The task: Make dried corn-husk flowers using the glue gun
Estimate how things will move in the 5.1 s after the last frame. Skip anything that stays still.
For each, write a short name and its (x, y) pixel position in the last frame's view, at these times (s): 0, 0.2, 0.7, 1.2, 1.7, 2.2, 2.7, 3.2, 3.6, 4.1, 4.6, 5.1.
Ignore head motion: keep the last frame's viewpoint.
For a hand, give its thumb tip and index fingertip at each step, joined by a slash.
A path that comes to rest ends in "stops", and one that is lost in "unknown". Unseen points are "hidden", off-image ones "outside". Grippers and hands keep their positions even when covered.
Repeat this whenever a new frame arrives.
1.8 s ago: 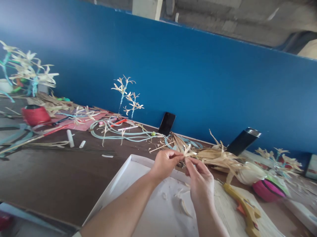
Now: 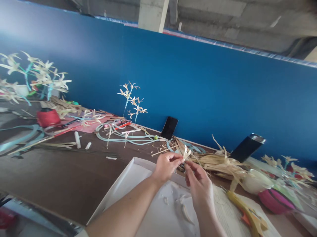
curved corn-husk petal: (186, 214) (186, 214) (186, 214) (186, 214) (186, 214) (186, 214) (186, 214) (186, 214) (186, 211) (199, 166) (196, 160) (195, 161)
right hand: (187, 164)/(186, 162) (191, 165)/(191, 164) (193, 166)/(194, 162) (188, 171)/(187, 166) (186, 172)/(185, 166) (188, 173)/(188, 164) (207, 169)/(207, 166) (201, 201)/(202, 204) (191, 212)/(191, 215) (201, 170)/(199, 171) (195, 161)/(196, 163) (193, 162)/(193, 162)

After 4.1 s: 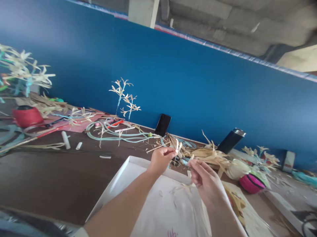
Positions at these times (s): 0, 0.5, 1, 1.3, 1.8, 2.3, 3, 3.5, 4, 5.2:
small corn-husk flower: (178, 147) (180, 149) (181, 149) (181, 150) (182, 150) (182, 151) (183, 152) (183, 152) (184, 153) (185, 156)
left hand: (176, 152)/(177, 152) (180, 153)/(179, 153) (180, 153)/(180, 153) (180, 154)/(180, 153) (180, 155)/(181, 154) (180, 155)/(181, 155) (179, 155)/(181, 155) (180, 155)/(181, 156) (181, 156)/(183, 157) (183, 158)/(183, 159)
right hand: (193, 162)/(191, 163) (188, 155)/(188, 156) (186, 155)/(186, 156) (186, 155)/(186, 156) (186, 155)/(185, 156) (187, 156)/(187, 157) (187, 156)/(187, 158) (187, 158)/(187, 160) (188, 158)/(188, 159) (190, 160)/(191, 163)

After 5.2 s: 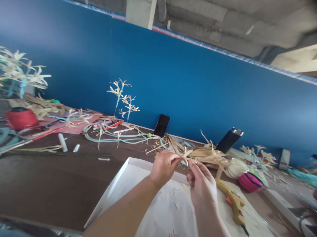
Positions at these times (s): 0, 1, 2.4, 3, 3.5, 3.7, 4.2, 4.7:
right hand: (190, 160)/(191, 164) (197, 157)/(194, 157) (192, 161)/(193, 163) (191, 162)/(192, 164) (192, 162)/(192, 164) (192, 163)/(191, 163) (189, 163)/(190, 159) (180, 162)/(178, 162)

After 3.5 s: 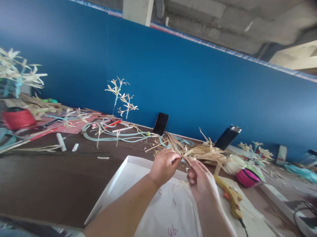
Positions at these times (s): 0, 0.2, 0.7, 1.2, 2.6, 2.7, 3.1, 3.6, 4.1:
small corn-husk flower: (186, 155) (186, 155) (181, 149) (181, 148) (188, 151) (187, 152) (184, 153) stops
left hand: (182, 158)/(182, 160) (181, 158)/(183, 160) (180, 154)/(180, 153) (180, 154)/(179, 153) (184, 156)/(184, 153) (185, 159)/(184, 155) (186, 160)/(183, 161) (186, 161)/(184, 161) (185, 163)/(183, 163)
right hand: (191, 159)/(190, 161) (191, 159)/(190, 160) (187, 160)/(189, 156) (178, 159)/(177, 159) (187, 162)/(186, 161) (186, 163)/(184, 162) (182, 164)/(181, 165) (182, 164)/(181, 165) (182, 167)/(181, 169)

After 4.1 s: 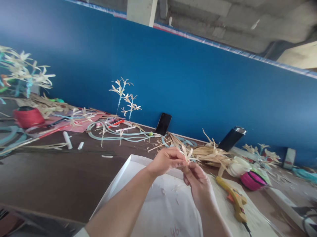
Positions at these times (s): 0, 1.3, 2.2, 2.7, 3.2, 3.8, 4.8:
small corn-husk flower: (188, 156) (190, 159) (192, 160) (193, 161) (192, 161) (190, 160) (187, 155)
right hand: (185, 167)/(183, 170) (200, 169)/(198, 165) (202, 165)/(197, 169) (204, 166)/(200, 167) (203, 166)/(201, 168) (209, 165)/(204, 162) (197, 185)/(192, 183)

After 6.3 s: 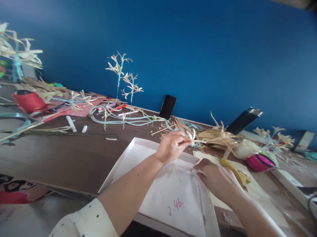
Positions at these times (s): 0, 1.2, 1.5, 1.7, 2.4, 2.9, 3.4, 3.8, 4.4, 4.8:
small corn-husk flower: (193, 138) (192, 136) (191, 136) (192, 136) (196, 145) (196, 144) (195, 144) (195, 142) (194, 143) (187, 135)
narrow corn-husk petal: hidden hidden (194, 166) (199, 163) (203, 151) (204, 149) (202, 146) hidden hidden hidden
left hand: (192, 142)/(193, 143) (191, 142)/(192, 142) (192, 142)/(192, 142) (191, 141)/(193, 142) (199, 152)/(194, 151) (199, 151)/(196, 151) (199, 150)/(194, 150) (199, 148)/(194, 149) (198, 150)/(194, 150) (195, 141)/(191, 142)
right hand: (201, 170)/(196, 170) (201, 174)/(194, 175) (200, 174)/(195, 175) (205, 167)/(201, 166) (211, 150)/(208, 151) (211, 148)/(210, 149) (215, 147)/(206, 141) (199, 151)/(198, 147) (201, 148)/(200, 146) (199, 150)/(201, 143)

